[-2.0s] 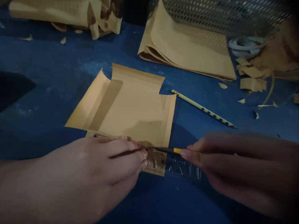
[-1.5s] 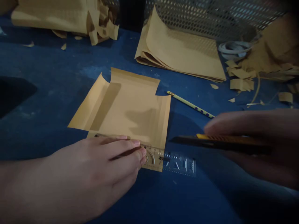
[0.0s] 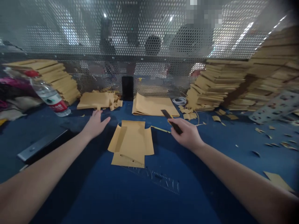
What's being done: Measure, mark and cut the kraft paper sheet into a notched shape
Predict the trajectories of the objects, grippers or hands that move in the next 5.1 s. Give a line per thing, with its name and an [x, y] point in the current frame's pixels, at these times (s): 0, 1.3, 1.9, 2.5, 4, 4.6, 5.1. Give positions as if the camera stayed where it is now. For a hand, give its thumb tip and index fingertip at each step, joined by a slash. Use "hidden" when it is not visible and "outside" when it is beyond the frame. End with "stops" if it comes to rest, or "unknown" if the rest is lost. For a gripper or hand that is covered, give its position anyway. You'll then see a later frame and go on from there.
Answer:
notched kraft paper sheet: [131, 144] [133, 147] [134, 149] [141, 151] [142, 153] [145, 149] [144, 152]
clear plastic ruler: [149, 174] [149, 174] [149, 174] [149, 174] [149, 174] [160, 183] [147, 144]
yellow and black utility knife: [174, 124] [192, 124] stops
yellow-green pencil with purple dots: [160, 129] [160, 129] [164, 129] [174, 122] [170, 157] [172, 151] [172, 152]
left hand: [110, 117]/[107, 112] [121, 130]/[120, 125] [122, 138]/[120, 134] [128, 137]/[126, 133] [134, 173]/[137, 141] [145, 178]/[147, 151] [132, 141]/[132, 133]
right hand: [169, 128]/[168, 121] [171, 133]/[170, 127] [171, 133]/[171, 128] [176, 125]/[176, 119] [159, 150]/[158, 144] [160, 144]/[161, 141] [164, 148]/[163, 143]

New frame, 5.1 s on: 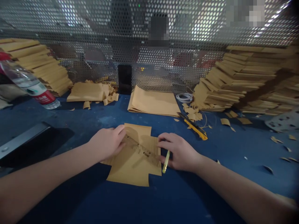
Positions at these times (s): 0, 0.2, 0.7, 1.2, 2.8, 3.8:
notched kraft paper sheet: [133, 157] [133, 157] [133, 157] [133, 157] [135, 155] [142, 167]
clear plastic ruler: [139, 148] [141, 143] [138, 139] [141, 136] hidden [144, 145]
yellow-green pencil with purple dots: [167, 159] [164, 158] [161, 151] [161, 148] hidden [166, 149]
left hand: [123, 143]/[124, 134] [128, 140]/[126, 133] [129, 138]/[133, 131] [130, 131]/[137, 128] [123, 132]/[137, 133] [134, 164]/[143, 152]
right hand: [157, 155]/[157, 148] [157, 154]/[153, 145] [160, 145]/[155, 142] [159, 140]/[153, 142] unknown

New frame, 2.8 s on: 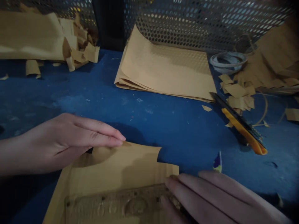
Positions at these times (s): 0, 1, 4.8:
notched kraft paper sheet: [117, 196] [133, 198] [133, 198]
left hand: [96, 136]/[123, 143] [118, 194]/[135, 174] [124, 205]/[137, 167]

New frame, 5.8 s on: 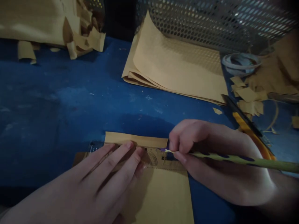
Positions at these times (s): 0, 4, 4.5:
yellow-green pencil with purple dots: [234, 159] [244, 147] [247, 147]
right hand: [179, 153]/[187, 156] [191, 143]/[204, 150] [191, 142]/[197, 151]

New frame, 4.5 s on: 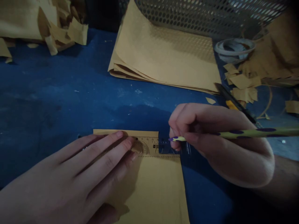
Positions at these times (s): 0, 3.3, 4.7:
yellow-green pencil with purple dots: [236, 134] [237, 134] [221, 142]
right hand: [181, 134]/[186, 143] [179, 134]/[182, 143] [169, 143]/[180, 142]

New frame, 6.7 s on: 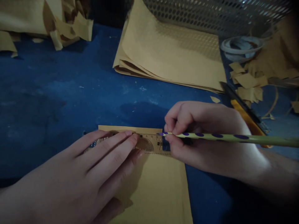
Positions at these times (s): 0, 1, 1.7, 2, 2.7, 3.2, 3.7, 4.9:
yellow-green pencil with purple dots: [229, 137] [245, 137] hidden [117, 103] [105, 116] [111, 114] [132, 121] [137, 130]
left hand: [128, 203]/[141, 154] [107, 199]/[121, 165] [90, 212]/[99, 157] [90, 202]/[100, 156] [89, 194]/[99, 155] [88, 196]/[99, 156] [90, 200]/[99, 156] [91, 208]/[101, 158]
right hand: [175, 136]/[182, 139] [173, 137]/[186, 145] unknown

